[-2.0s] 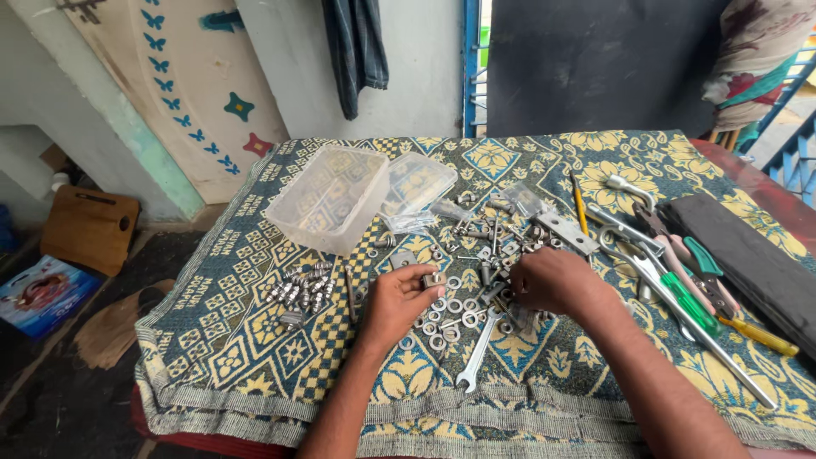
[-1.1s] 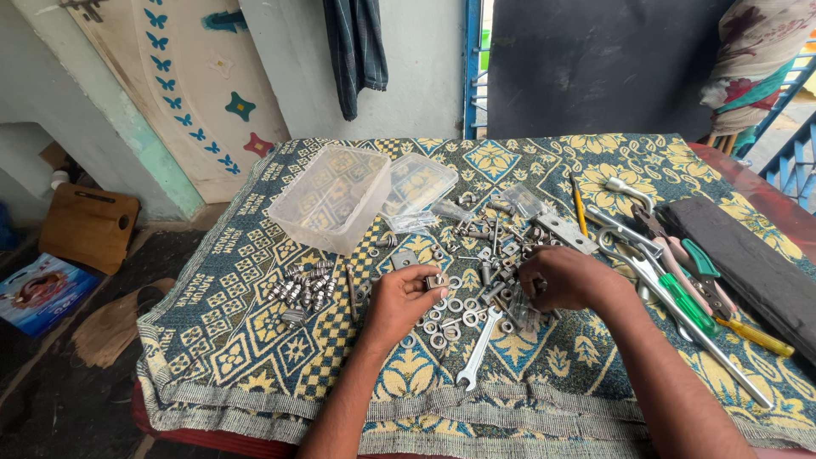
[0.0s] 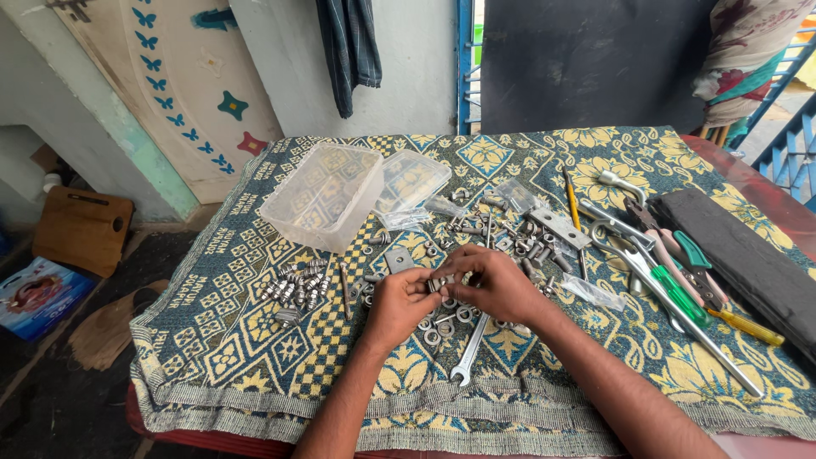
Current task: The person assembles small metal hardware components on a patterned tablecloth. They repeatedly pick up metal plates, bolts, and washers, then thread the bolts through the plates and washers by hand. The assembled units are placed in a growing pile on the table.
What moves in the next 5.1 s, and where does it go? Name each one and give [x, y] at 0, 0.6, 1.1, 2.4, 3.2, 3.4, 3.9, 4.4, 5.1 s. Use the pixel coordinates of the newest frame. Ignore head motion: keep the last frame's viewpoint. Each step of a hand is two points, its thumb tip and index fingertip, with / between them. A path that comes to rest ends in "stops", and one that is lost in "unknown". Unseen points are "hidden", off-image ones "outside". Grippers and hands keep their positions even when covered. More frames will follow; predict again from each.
right hand: [446, 296]/[436, 279] [446, 283]/[445, 271] [447, 281]/[448, 280] [577, 234]/[583, 223] [565, 237]/[552, 209] [551, 243]/[535, 229] [556, 239]/[539, 232] [560, 241]/[543, 221] [541, 257]/[546, 245]

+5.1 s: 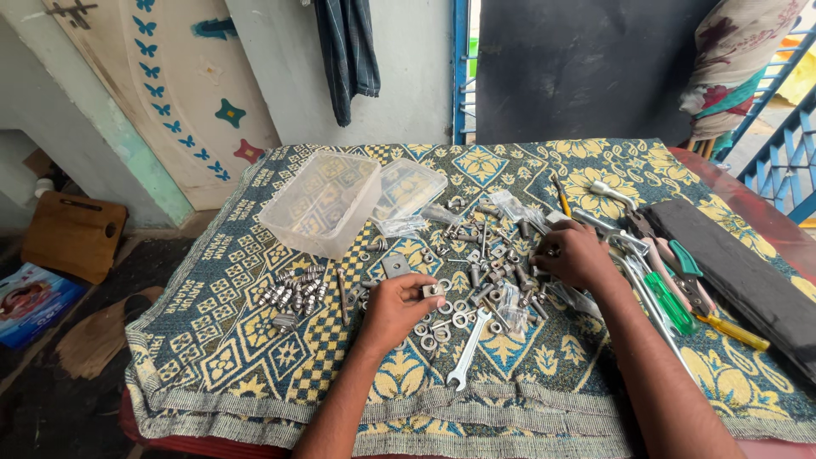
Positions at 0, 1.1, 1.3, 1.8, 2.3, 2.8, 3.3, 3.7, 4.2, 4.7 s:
small metal block with holes: [433, 291] [440, 294] [434, 287] [434, 290] [430, 288] [432, 288] [432, 288] [432, 289] [412, 276] [407, 277]
small metal bolt: hidden hidden hidden hidden hidden [441, 275] [438, 280] [452, 260] hidden hidden
left hand: [439, 301]/[436, 283] [446, 307]/[444, 285] [442, 301]/[441, 279] [441, 303]/[439, 280] [439, 301]/[436, 281] [439, 301]/[437, 280] [440, 303]/[439, 285] [440, 302]/[439, 279] [421, 285]/[416, 268] [416, 284]/[410, 266]
right hand: [535, 265]/[540, 254] [458, 288]/[446, 281] [518, 230]/[510, 223] [502, 259]/[496, 247] [502, 265]/[500, 261] [446, 274]/[445, 271] [441, 283]/[444, 279] [455, 262]/[454, 265] [510, 242]/[501, 230] [476, 259]/[471, 252]

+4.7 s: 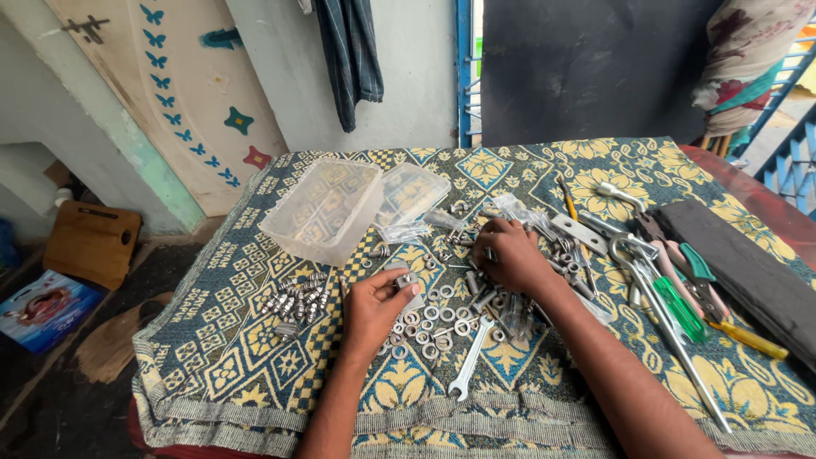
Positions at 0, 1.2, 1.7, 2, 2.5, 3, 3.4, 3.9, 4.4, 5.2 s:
small metal block with holes: [405, 280] [425, 292] [419, 283] [418, 282] [414, 280] [425, 289] [425, 298] stops
left hand: [415, 288]/[409, 270] [435, 304]/[430, 284] [429, 297]/[424, 271] [424, 292]/[423, 272] [421, 290]/[417, 271] [432, 299]/[427, 280] [437, 307]/[431, 289] stops
right hand: [475, 261]/[470, 254] [428, 279]/[433, 275] [433, 287]/[428, 277] [433, 284]/[430, 275] [480, 323]/[471, 320] [470, 318]/[475, 315] [439, 303]/[426, 291] [437, 310]/[450, 295] [433, 297]/[436, 289] [442, 308]/[443, 295]

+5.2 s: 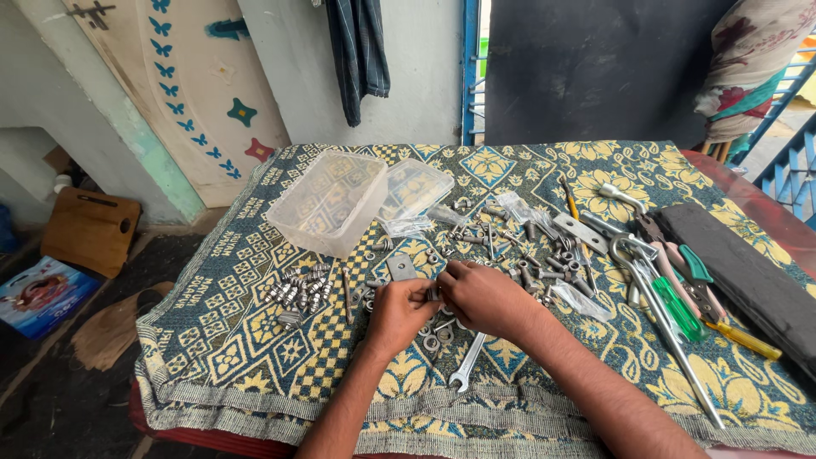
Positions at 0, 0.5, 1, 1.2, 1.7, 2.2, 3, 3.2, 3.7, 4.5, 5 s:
small metal block with holes: [433, 293] [423, 274] [420, 275] [433, 272] hidden hidden hidden [433, 299] [439, 286] [435, 284] [436, 291]
left hand: [439, 301]/[435, 283] [422, 279]/[425, 266] [426, 279]/[428, 269] [435, 281]/[437, 267] [443, 297]/[444, 273] [443, 304]/[438, 278] [449, 301]/[444, 278] [454, 303]/[443, 280] [447, 297]/[443, 269] [446, 293]/[447, 275] [445, 301]/[449, 283]
right hand: [446, 303]/[447, 290] [445, 270]/[458, 273] [442, 256]/[454, 287] [440, 266]/[453, 282] [434, 282]/[454, 276] [431, 290]/[452, 282] [439, 280]/[460, 286] [438, 280]/[458, 286] [445, 275]/[459, 281] [444, 279]/[454, 276] [444, 286]/[459, 294]

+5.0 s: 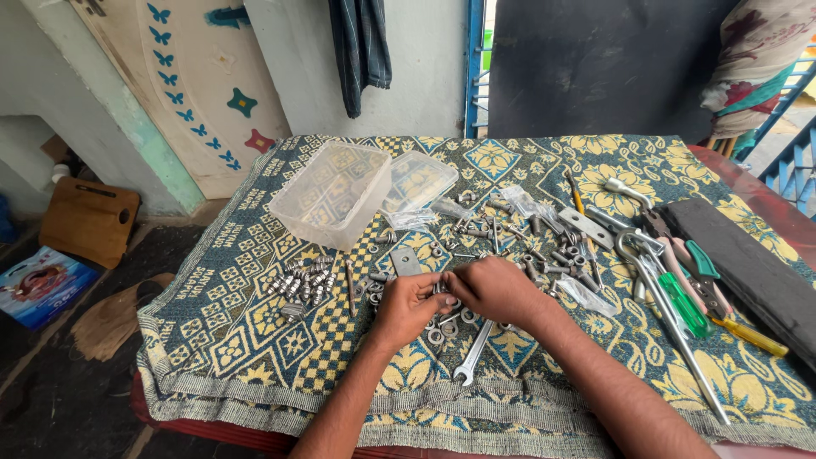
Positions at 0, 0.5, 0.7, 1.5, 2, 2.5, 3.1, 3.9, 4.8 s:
small metal block with holes: [440, 286] [443, 284] [441, 272] [429, 266] [421, 262] [407, 262] [416, 272] stops
left hand: [448, 296]/[453, 278] [451, 294]/[455, 277] [445, 284]/[446, 264] [434, 275]/[436, 259] [428, 271]/[427, 254] [417, 269]/[413, 252] [428, 281]/[426, 265] [430, 286]/[430, 264] [430, 285]/[434, 267]
right hand: [448, 281]/[462, 289] [448, 281]/[463, 276] [480, 237]/[482, 232] [506, 257]/[493, 236] [492, 264]/[487, 255] [453, 253]/[441, 240] [430, 276]/[417, 264] [424, 276]/[432, 268] [427, 268]/[443, 266]

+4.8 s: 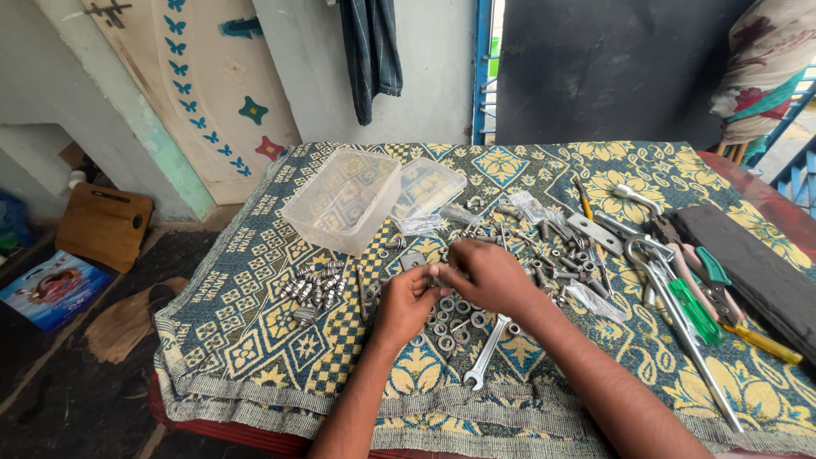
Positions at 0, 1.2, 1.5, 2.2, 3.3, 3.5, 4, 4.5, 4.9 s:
small metal block with holes: [432, 279] [433, 281] [431, 279] hidden [427, 270] [429, 265] [428, 263] [427, 261] [429, 268]
left hand: [442, 289]/[446, 271] [442, 290]/[445, 274] [439, 289]/[436, 271] [436, 281]/[432, 260] [432, 279]/[428, 259] [433, 276]/[427, 258] [427, 270]/[426, 255] [431, 269]/[431, 255] [433, 274]/[438, 266]
right hand: [439, 272]/[455, 270] [438, 279]/[452, 274] [438, 273]/[449, 271] [438, 261]/[448, 271] [438, 271]/[436, 264] [438, 269]/[433, 265] [436, 274]/[429, 260] [440, 268]/[434, 256] [443, 278]/[448, 269]

